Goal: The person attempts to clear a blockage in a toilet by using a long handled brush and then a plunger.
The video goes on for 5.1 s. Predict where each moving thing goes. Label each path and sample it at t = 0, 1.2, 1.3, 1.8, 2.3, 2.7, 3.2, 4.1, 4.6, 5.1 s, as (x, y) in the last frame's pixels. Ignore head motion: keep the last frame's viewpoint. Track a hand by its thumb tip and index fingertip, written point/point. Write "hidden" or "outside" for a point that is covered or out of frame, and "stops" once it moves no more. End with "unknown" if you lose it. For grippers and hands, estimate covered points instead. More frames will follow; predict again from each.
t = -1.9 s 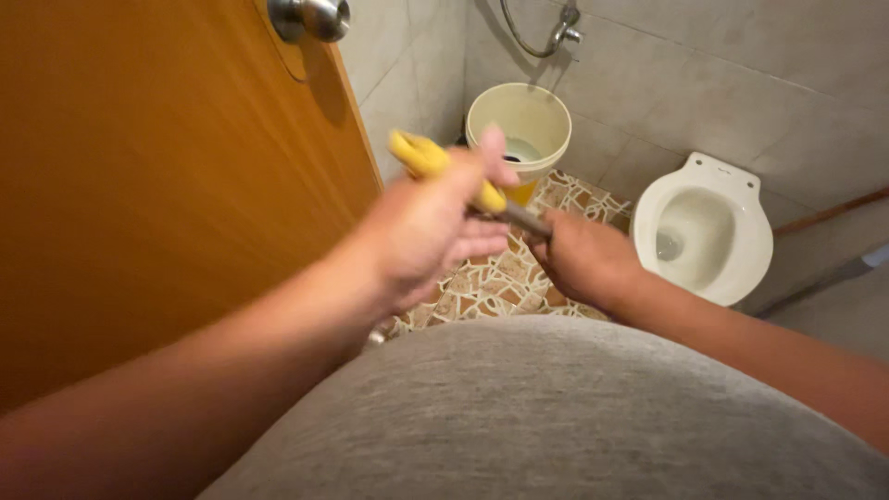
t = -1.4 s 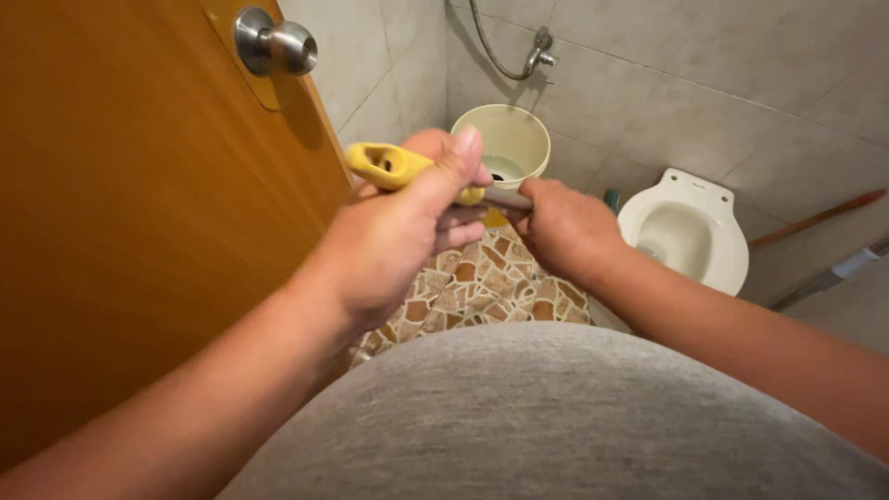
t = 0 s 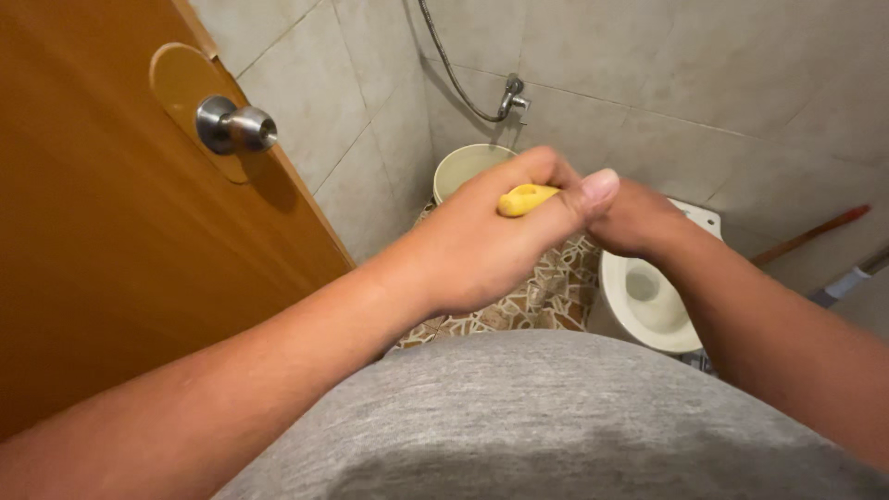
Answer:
long-handled green brush with yellow grip: (563, 203) (655, 208) (671, 210) (636, 188) (643, 196) (649, 199) (630, 199) (607, 194) (614, 204) (621, 194)
left hand: (596, 192)/(577, 211) (661, 179)/(645, 207) (681, 197)/(661, 210) (645, 148)/(639, 184) (648, 177)/(635, 188) (653, 163)/(636, 178) (633, 181)/(622, 187) (608, 170)/(604, 185) (613, 196)/(606, 202) (638, 165)/(621, 187)
right hand: (549, 206)/(546, 196) (629, 222)/(624, 221) (633, 224)/(632, 221) (616, 213)/(606, 201) (620, 211)/(623, 206) (616, 204)/(624, 206) (614, 211)/(617, 196) (600, 216)/(605, 211) (607, 223)/(613, 217) (601, 213)/(609, 206)

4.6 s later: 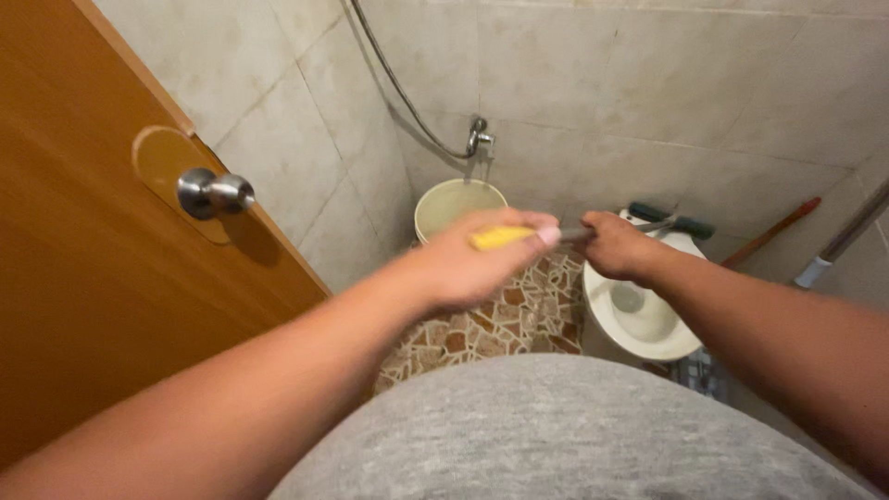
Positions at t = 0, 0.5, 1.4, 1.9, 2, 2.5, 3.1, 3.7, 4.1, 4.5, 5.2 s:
long-handled green brush with yellow grip: (574, 235) (576, 227) (611, 243) (616, 242) (617, 244) (634, 242) (637, 225) (616, 224) (575, 224) (528, 231) (576, 281)
left hand: (553, 239)/(554, 241) (564, 213)/(561, 228) (606, 244)/(605, 243) (610, 242)/(606, 250) (619, 242)/(614, 249) (634, 257)/(628, 258) (663, 226)/(644, 235) (639, 220)/(622, 241) (569, 191)/(559, 228) (516, 189)/(520, 234) (558, 335)/(573, 318)
right hand: (577, 249)/(583, 242) (569, 241)/(576, 232) (600, 249)/(605, 248) (607, 251)/(613, 249) (605, 251)/(612, 249) (611, 252)/(621, 246) (619, 237)/(611, 237) (593, 236)/(588, 235) (565, 240)/(565, 231) (524, 240)/(525, 230) (564, 284)/(567, 268)

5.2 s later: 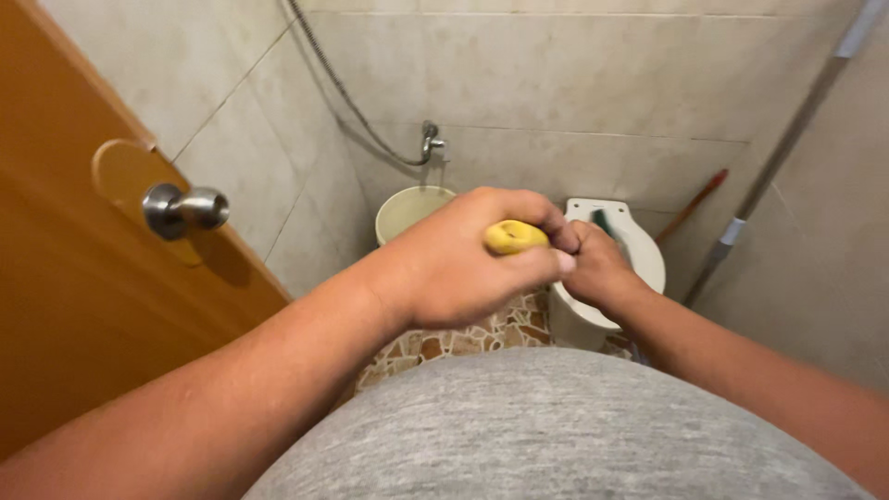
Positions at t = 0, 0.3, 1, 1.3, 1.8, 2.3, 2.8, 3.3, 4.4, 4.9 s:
long-handled green brush with yellow grip: (556, 243) (575, 254) (576, 199) (572, 206) (570, 213) (576, 211) (597, 225) (596, 223) (508, 263) (455, 293)
left hand: (562, 275)/(568, 264) (581, 278)/(594, 269) (576, 123)/(559, 170) (582, 155)/(567, 195) (576, 166)/(564, 195) (572, 194)/(560, 208) (587, 212)/(580, 225) (595, 191)/(582, 209) (468, 229)/(464, 257) (371, 286)/(385, 307)
right hand: (539, 255)/(539, 242) (559, 266)/(558, 244) (556, 215)/(568, 221) (554, 222)/(559, 223) (552, 227)/(558, 227) (557, 228)/(565, 229) (586, 238)/(594, 238) (574, 229)/(581, 234) (502, 267)/(515, 270) (465, 294)/(487, 301)

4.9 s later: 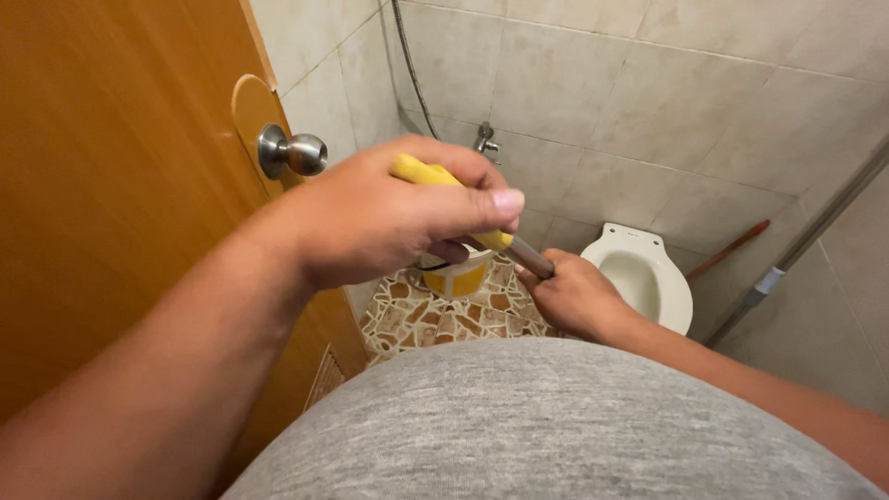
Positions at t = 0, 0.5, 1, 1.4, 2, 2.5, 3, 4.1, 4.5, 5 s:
long-handled green brush with yellow grip: (531, 258) (550, 244) (583, 246) (581, 247) (582, 266) (590, 274) (580, 262) (595, 267) (607, 269) (580, 274)
left hand: (511, 209)/(501, 239) (556, 206)/(537, 226) (616, 218)/(583, 233) (611, 169)/(578, 219) (554, 201)/(548, 227) (561, 214)/(559, 236) (550, 200)/(549, 223) (582, 200)/(570, 226) (591, 207)/(582, 226) (531, 231)/(532, 243)
right hand: (521, 273)/(537, 285) (531, 248)/(543, 254) (555, 251)/(552, 248) (545, 261)/(566, 266) (586, 290)/(608, 272) (587, 305)/(604, 297) (598, 281)/(612, 272) (587, 311)/(599, 312) (605, 310)/(614, 313) (590, 310)/(601, 315)

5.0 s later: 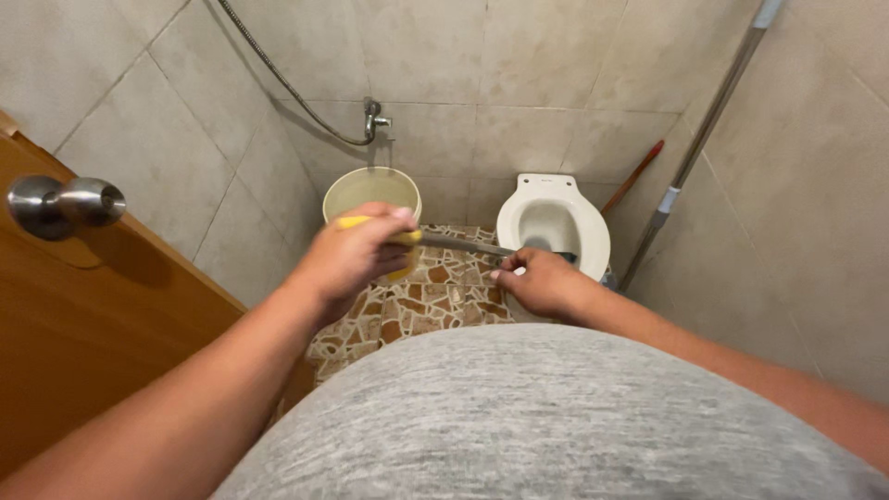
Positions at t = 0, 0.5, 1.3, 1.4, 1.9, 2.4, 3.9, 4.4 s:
long-handled green brush with yellow grip: (472, 246) (449, 258) (493, 249) (487, 252) (449, 252) (452, 251) (470, 250) (457, 249)
left hand: (399, 217)/(407, 228) (337, 239)/(359, 255) (474, 264)/(465, 262) (475, 247)/(472, 249) (372, 237)/(378, 241) (411, 249)/(413, 254) (462, 242)/(457, 250) (430, 244)/(430, 251)
right hand: (495, 278)/(511, 278) (482, 284)/(497, 283) (477, 276)/(501, 247) (474, 280)/(499, 247) (466, 291)/(490, 258) (458, 304)/(479, 271) (464, 264)/(477, 249) (461, 267)/(472, 251)

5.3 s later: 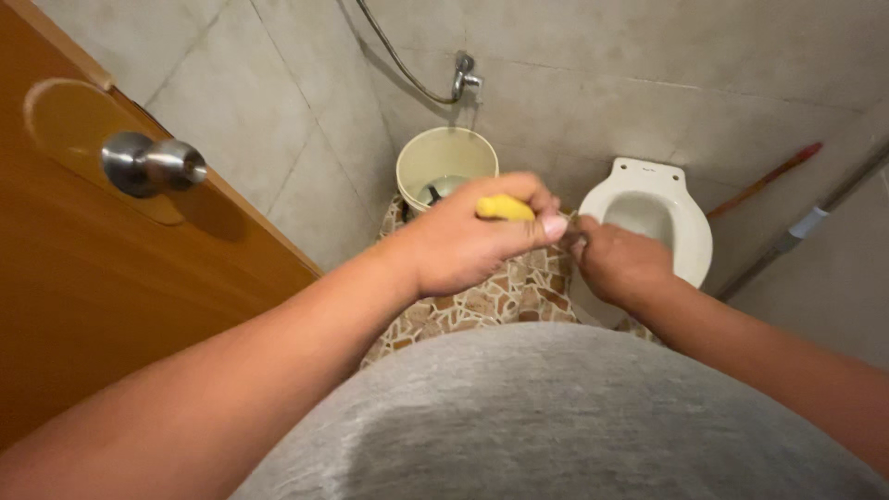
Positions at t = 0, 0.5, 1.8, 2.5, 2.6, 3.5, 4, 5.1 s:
long-handled green brush with yellow grip: (571, 229) (554, 244) (542, 242) (559, 225) (563, 205) (574, 238) (587, 222) (572, 242)
left hand: (559, 225)/(551, 230) (548, 234)/(543, 241) (506, 240)/(505, 247) (541, 182)/(534, 220) (531, 144)/(531, 178) (580, 209)/(567, 227) (630, 219)/(584, 242) (572, 241)/(562, 245)
right hand: (570, 248)/(581, 236) (545, 266)/(559, 240) (548, 258)/(563, 248) (564, 248)/(569, 233) (575, 225)/(582, 214) (559, 253)/(574, 230) (576, 251)/(587, 256) (552, 258)/(566, 239)

